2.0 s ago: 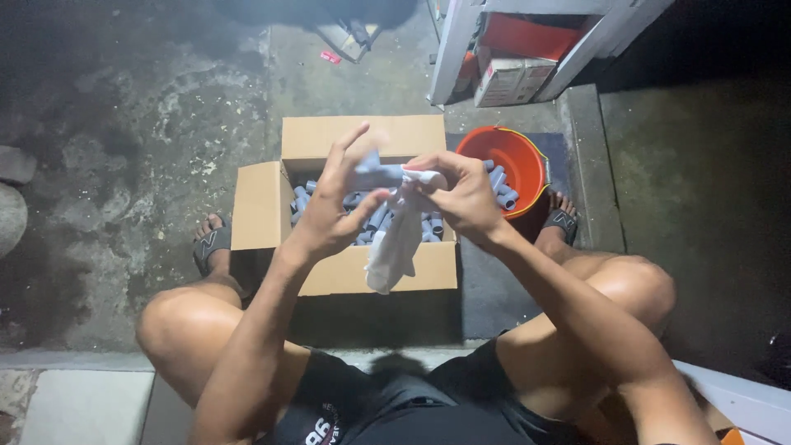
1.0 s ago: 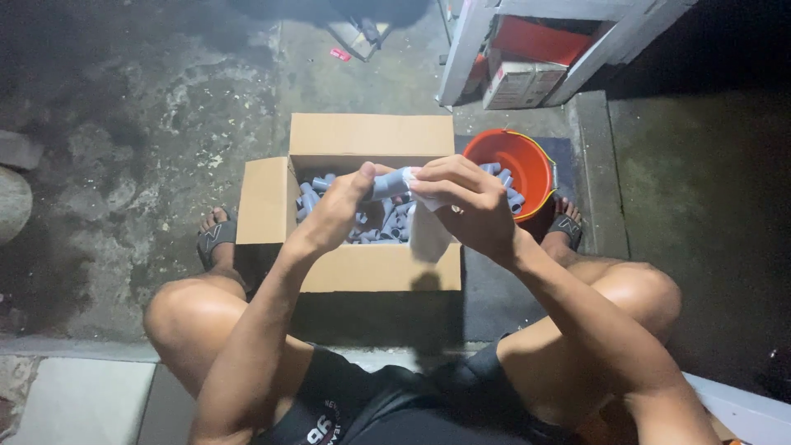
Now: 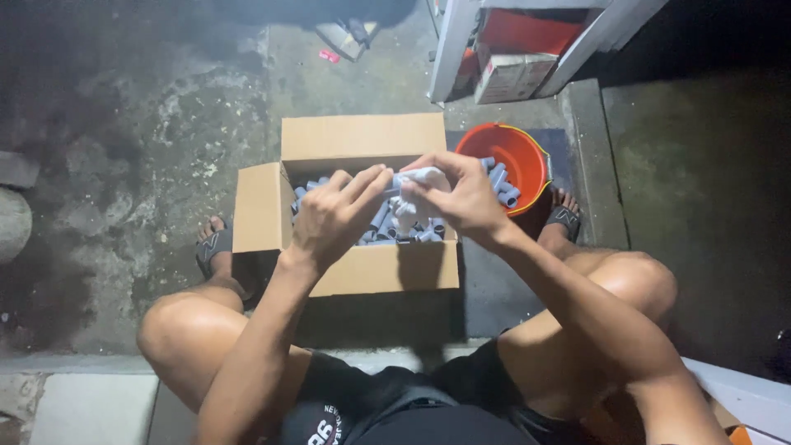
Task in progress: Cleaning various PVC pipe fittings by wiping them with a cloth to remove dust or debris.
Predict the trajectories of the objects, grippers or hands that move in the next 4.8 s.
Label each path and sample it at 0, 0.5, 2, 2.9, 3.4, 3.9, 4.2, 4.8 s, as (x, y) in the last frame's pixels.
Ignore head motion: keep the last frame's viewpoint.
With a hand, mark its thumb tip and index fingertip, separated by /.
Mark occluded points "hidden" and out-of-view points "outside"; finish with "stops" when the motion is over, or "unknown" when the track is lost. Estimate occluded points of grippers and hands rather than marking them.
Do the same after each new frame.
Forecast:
white cloth: (412, 201) (425, 209) (407, 211) (409, 216) (416, 209) (409, 232) (436, 175) (429, 196)
grey PVC tee fitting: (393, 184) (374, 179) (382, 195) (382, 199) (387, 194) (388, 201) (359, 169) (364, 164)
left hand: (373, 192)/(389, 176) (384, 193)/(380, 142) (371, 211)/(384, 189) (381, 221)/(387, 187) (389, 235)/(400, 176) (385, 224)/(387, 194) (362, 179)/(358, 157) (388, 185)/(372, 149)
right hand: (406, 189)/(400, 172) (413, 189)/(401, 179) (401, 202)/(388, 192) (414, 204)/(395, 191) (407, 196)/(394, 184) (406, 203)/(397, 190) (455, 136)/(447, 113) (430, 164)/(430, 135)

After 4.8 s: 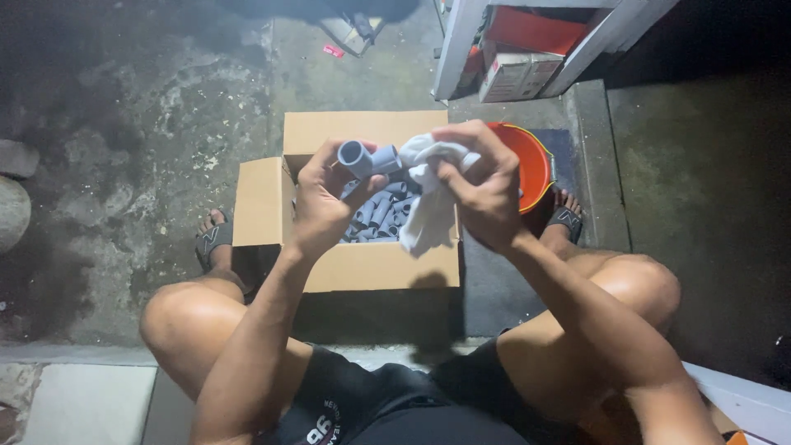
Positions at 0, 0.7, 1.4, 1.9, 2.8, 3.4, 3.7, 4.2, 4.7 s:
white cloth: (430, 194) (417, 201) (408, 205) (415, 204) (416, 195) (410, 215) (417, 203) (416, 188) (411, 214)
grey PVC tee fitting: (366, 161) (384, 171) (384, 175) (380, 174) (378, 164) (390, 188) (381, 164) (382, 157) (389, 161)
left hand: (389, 182)/(373, 145) (391, 187)/(390, 157) (390, 192)/(395, 159) (392, 190)/(393, 155) (399, 181)/(388, 145) (392, 196)/(403, 173) (376, 177)/(382, 136) (378, 173)/(355, 119) (378, 177)/(377, 143)
right hand: (432, 161)/(433, 132) (408, 178)/(410, 164) (402, 179)/(398, 166) (405, 181)/(422, 162) (419, 178)/(403, 157) (412, 191)/(410, 174) (412, 172)/(414, 154) stops

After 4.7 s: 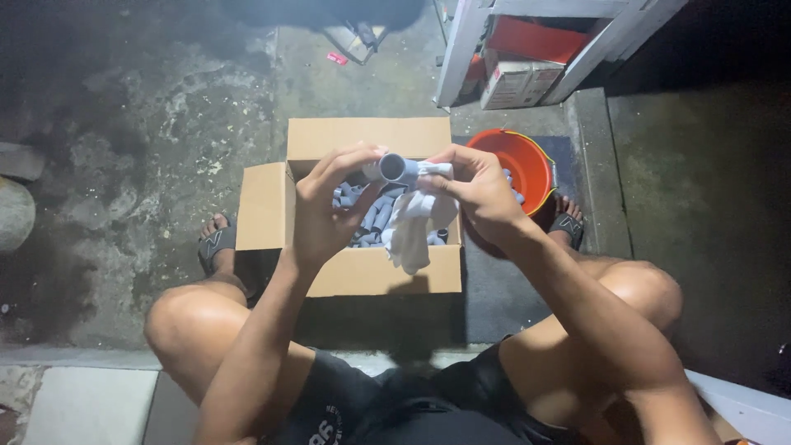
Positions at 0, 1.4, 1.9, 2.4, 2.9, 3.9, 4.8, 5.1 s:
white cloth: (415, 220) (421, 208) (421, 206) (404, 216) (416, 203) (411, 211) (427, 191) (399, 234)
grey PVC tee fitting: (394, 168) (379, 169) (385, 170) (372, 168) (381, 164) (374, 164) (391, 161) (383, 173)
left hand: (383, 183)/(383, 150) (380, 180)/(360, 148) (397, 187)/(378, 150) (381, 180)/(362, 147) (388, 176)/(378, 154) (391, 183)/(376, 146) (386, 195)/(380, 150) (387, 186)/(379, 134)
right hand: (416, 180)/(417, 164) (417, 182)/(414, 162) (427, 175)/(428, 162) (411, 181)/(409, 169) (416, 186)/(421, 170) (407, 189)/(429, 168) (429, 169)/(451, 148) (411, 190)/(424, 172)

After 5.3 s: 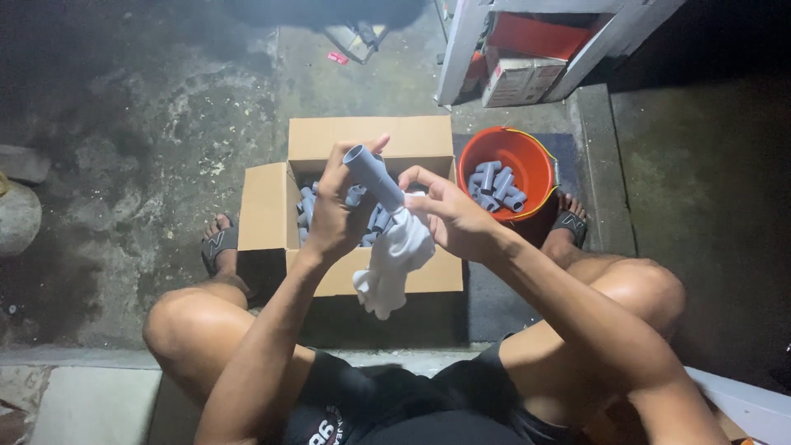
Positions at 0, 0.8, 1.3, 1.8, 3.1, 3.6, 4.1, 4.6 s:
white cloth: (394, 257) (387, 250) (373, 200) (336, 195) (313, 191) (326, 184) (390, 186) (391, 197)
grey PVC tee fitting: (374, 178) (406, 198) (397, 202) (513, 188) (497, 195) stops
grey PVC tee fitting: hidden hidden hidden hidden hidden (415, 191) (430, 158) (415, 159)
left hand: (386, 181)/(383, 132) (411, 221)/(413, 208) (390, 221)/(385, 193) (347, 191)/(332, 155) (287, 158)/(300, 141) (295, 154)/(315, 155) (366, 163)/(388, 154) (403, 196)/(387, 156)
right hand: (399, 203)/(399, 185) (394, 188)/(389, 167) (397, 195)/(395, 178) (510, 188)/(517, 190) (407, 232)/(411, 218) (421, 176)/(423, 186) (446, 125)/(420, 137) (447, 136)/(420, 145)

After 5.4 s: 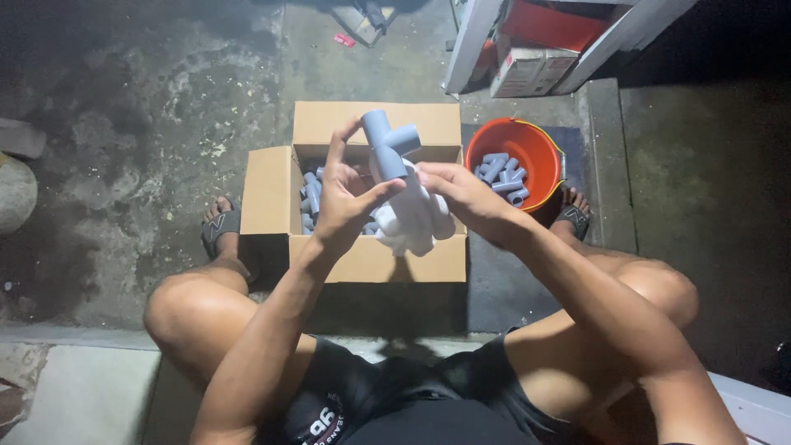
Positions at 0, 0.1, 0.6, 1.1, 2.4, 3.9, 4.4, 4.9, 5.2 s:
white cloth: (415, 210) (416, 206) (461, 146) (418, 188) (416, 165) (421, 188) (418, 189) (409, 189) (448, 183)
grey PVC tee fitting: (388, 145) (384, 140) (401, 160) (402, 158) (415, 180) (406, 164) (389, 150) stops
left hand: (404, 187)/(363, 116) (397, 178)/(360, 116) (415, 199)/(384, 128) (420, 197)/(394, 126) (421, 214)/(404, 135) (420, 202)/(391, 121) (401, 184)/(365, 114) (403, 190)/(366, 119) (399, 196)/(366, 121)
right hand: (418, 174)/(396, 174) (422, 164)/(404, 160) (461, 133)/(461, 118) (432, 204)/(403, 161) (439, 174)/(403, 167) (443, 169)/(420, 129) (425, 191)/(405, 145) (433, 172)/(402, 137) (448, 148)/(437, 151)

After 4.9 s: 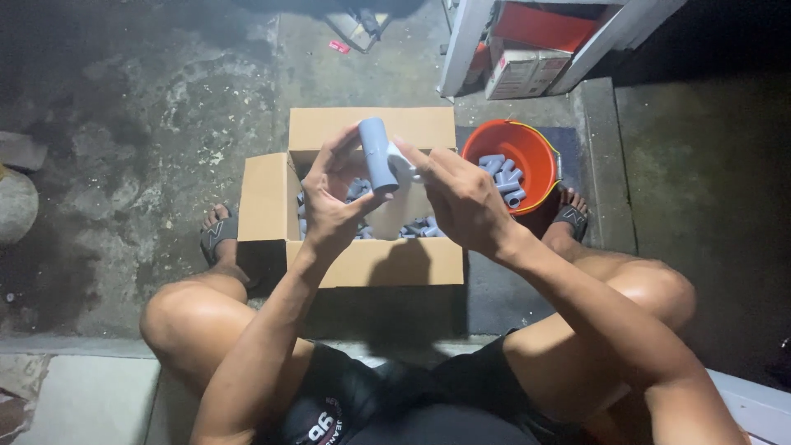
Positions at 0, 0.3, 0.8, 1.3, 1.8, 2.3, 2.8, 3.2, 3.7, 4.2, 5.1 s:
white cloth: (402, 192) (442, 185) (454, 150) (466, 155) (430, 190) (445, 175) (421, 180) (408, 197) (414, 195) stops
grey PVC tee fitting: (378, 156) (382, 158) (377, 151) (385, 156) (387, 163) (410, 184) (402, 178) (401, 176) (399, 176) (393, 164) (387, 158)
left hand: (396, 193)/(358, 124) (391, 199)/(358, 125) (387, 193)/(358, 122) (390, 193)/(369, 125) (394, 206)/(366, 122) (411, 227)/(396, 137) (407, 224)/(393, 135) (412, 217)/(394, 134) (409, 219)/(389, 135) (390, 214)/(369, 125) (398, 198)/(363, 121)
right hand: (426, 174)/(394, 140) (441, 151)/(430, 154) (479, 106)/(462, 101) (497, 108)/(475, 104) (449, 159)/(427, 150) (453, 145)/(439, 144) (417, 192)/(396, 184) (423, 209)/(394, 207) (419, 200)/(386, 200) (419, 222)/(390, 221) (441, 166)/(404, 149)

